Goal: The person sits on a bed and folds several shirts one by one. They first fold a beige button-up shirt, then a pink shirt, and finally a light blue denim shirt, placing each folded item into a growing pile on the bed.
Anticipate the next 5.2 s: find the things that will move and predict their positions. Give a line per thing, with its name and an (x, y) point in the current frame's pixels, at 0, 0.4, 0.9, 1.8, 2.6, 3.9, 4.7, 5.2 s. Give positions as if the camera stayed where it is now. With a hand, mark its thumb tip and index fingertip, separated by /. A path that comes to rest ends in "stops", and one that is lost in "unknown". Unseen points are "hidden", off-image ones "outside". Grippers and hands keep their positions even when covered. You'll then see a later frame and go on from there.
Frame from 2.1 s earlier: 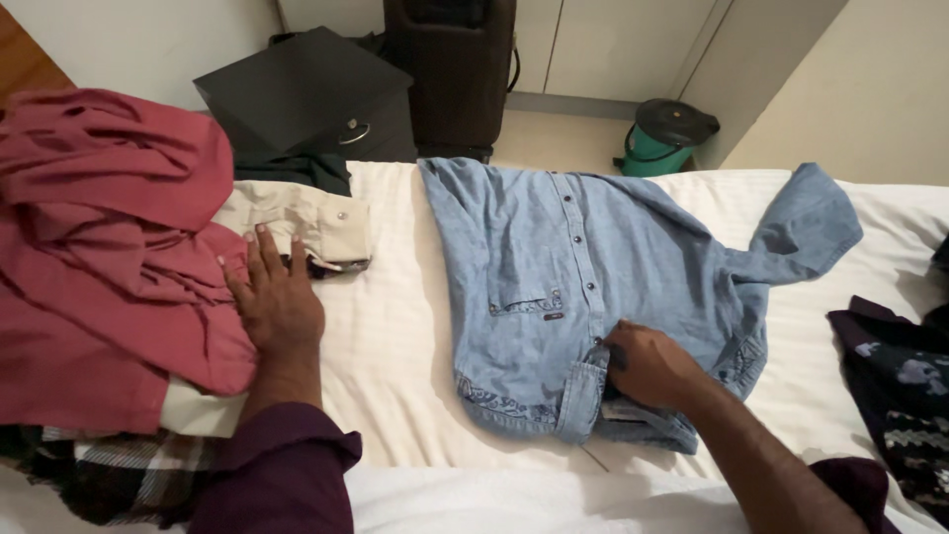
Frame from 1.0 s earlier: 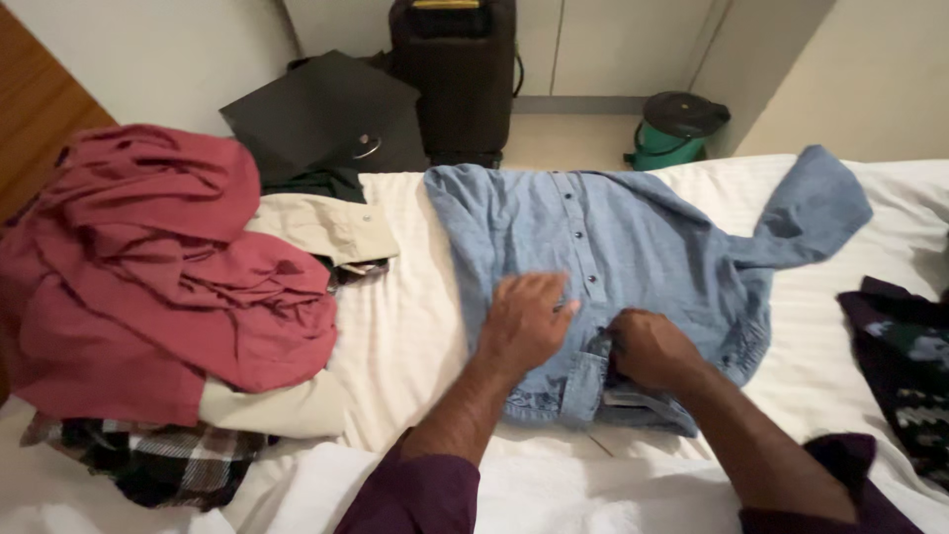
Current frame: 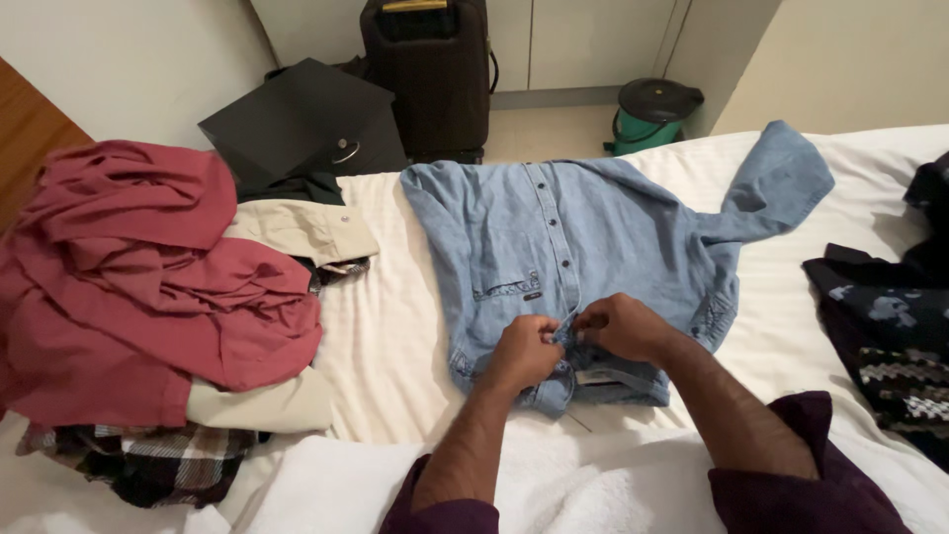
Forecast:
left hand: (559, 346)/(558, 325) (551, 337)/(561, 309) (541, 334)/(567, 325) (551, 317)/(548, 299) (550, 319)/(544, 309) (534, 305)/(530, 300) (544, 302)/(542, 293) (540, 313)/(547, 298)
right hand: (582, 337)/(577, 328) (580, 355)/(604, 310) (573, 323)/(580, 302) (570, 320)/(575, 315) (568, 326)/(571, 323) (580, 345)/(572, 310) (562, 306)/(565, 293) (567, 315)/(566, 311)

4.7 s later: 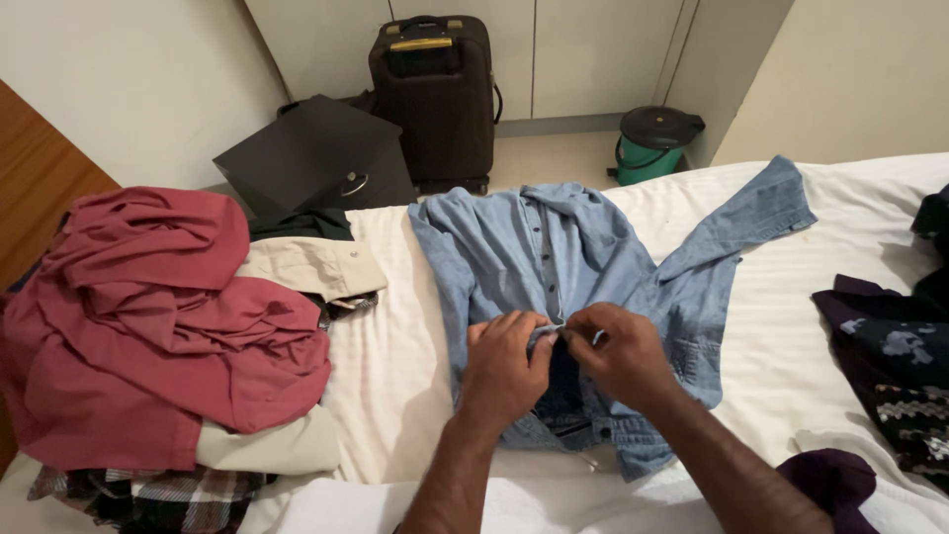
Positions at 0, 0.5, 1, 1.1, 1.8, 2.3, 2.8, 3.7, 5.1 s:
left hand: (551, 335)/(549, 326) (547, 346)/(554, 331) (507, 340)/(504, 321) (503, 351)/(512, 310) (542, 333)/(540, 332) (564, 325)/(555, 325) (547, 342)/(556, 325) (489, 350)/(483, 336) (549, 345)/(547, 338)
right hand: (570, 338)/(572, 325) (575, 347)/(573, 342) (556, 378)/(554, 374) (564, 375)/(561, 369) (561, 350)/(580, 332) (574, 338)/(574, 324) (568, 343)/(571, 339) (599, 343)/(599, 325) (566, 343)/(569, 334)

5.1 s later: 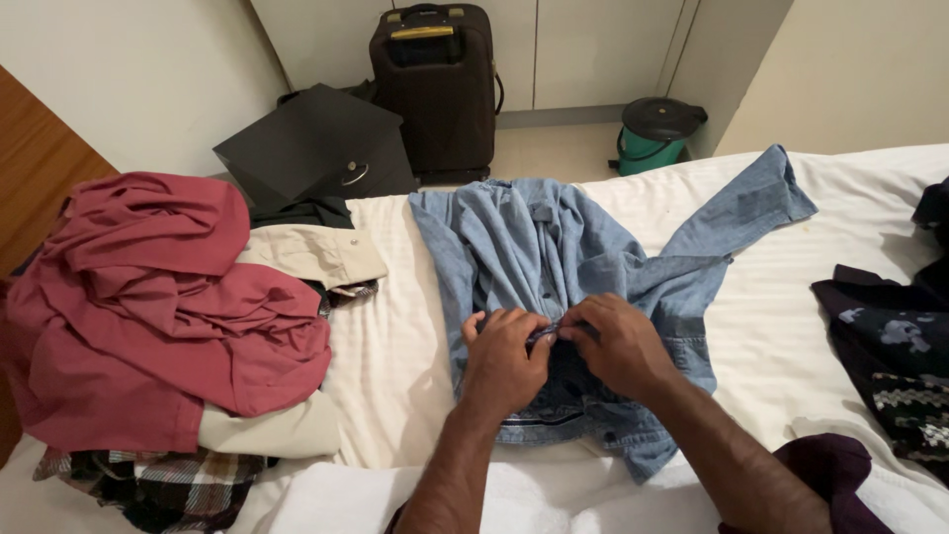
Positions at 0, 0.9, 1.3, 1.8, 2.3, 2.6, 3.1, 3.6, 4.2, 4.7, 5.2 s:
left hand: (549, 336)/(547, 329) (500, 337)/(501, 284) (513, 322)/(513, 325) (540, 316)/(541, 318) (549, 340)/(547, 325) (538, 326)/(535, 317) (462, 344)/(458, 330) (537, 336)/(539, 328) (538, 314)/(531, 313) (549, 333)/(543, 321) (518, 322)/(513, 310)
right hand: (566, 334)/(569, 325) (567, 332)/(569, 328) (556, 358)/(580, 353) (554, 348)/(560, 328) (572, 336)/(571, 329) (567, 340)/(560, 345) (606, 303)/(606, 317) (580, 305)/(603, 311) (558, 343)/(566, 317) (562, 339)/(567, 329) (552, 364)/(550, 374)

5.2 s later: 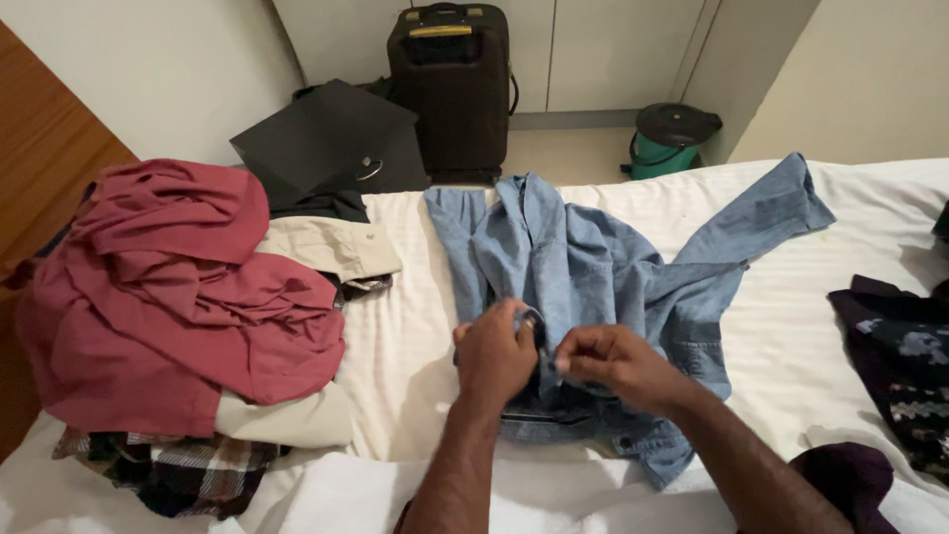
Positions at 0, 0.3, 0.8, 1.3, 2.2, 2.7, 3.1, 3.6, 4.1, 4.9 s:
light blue denim shirt: (581, 294) (573, 302) (570, 307) (573, 311) (599, 365) (590, 351) (614, 392) (601, 354) (567, 352) (163, 231)
left hand: (529, 321)/(524, 310) (443, 292)/(433, 289) (479, 290)/(444, 249) (498, 327)/(440, 301) (535, 293)/(571, 335) (565, 331)/(534, 302) (556, 351)/(563, 346) (526, 309)/(568, 312) (539, 321)/(543, 300) (169, 268)/(49, 296)
right hand: (562, 365)/(559, 374) (669, 269)/(668, 271) (670, 274)/(698, 237) (607, 319)/(690, 276) (604, 362)/(585, 339) (601, 315)/(603, 302) (614, 339)/(595, 322) (634, 314)/(619, 288) (603, 279)/(585, 264) (217, 295)/(236, 247)

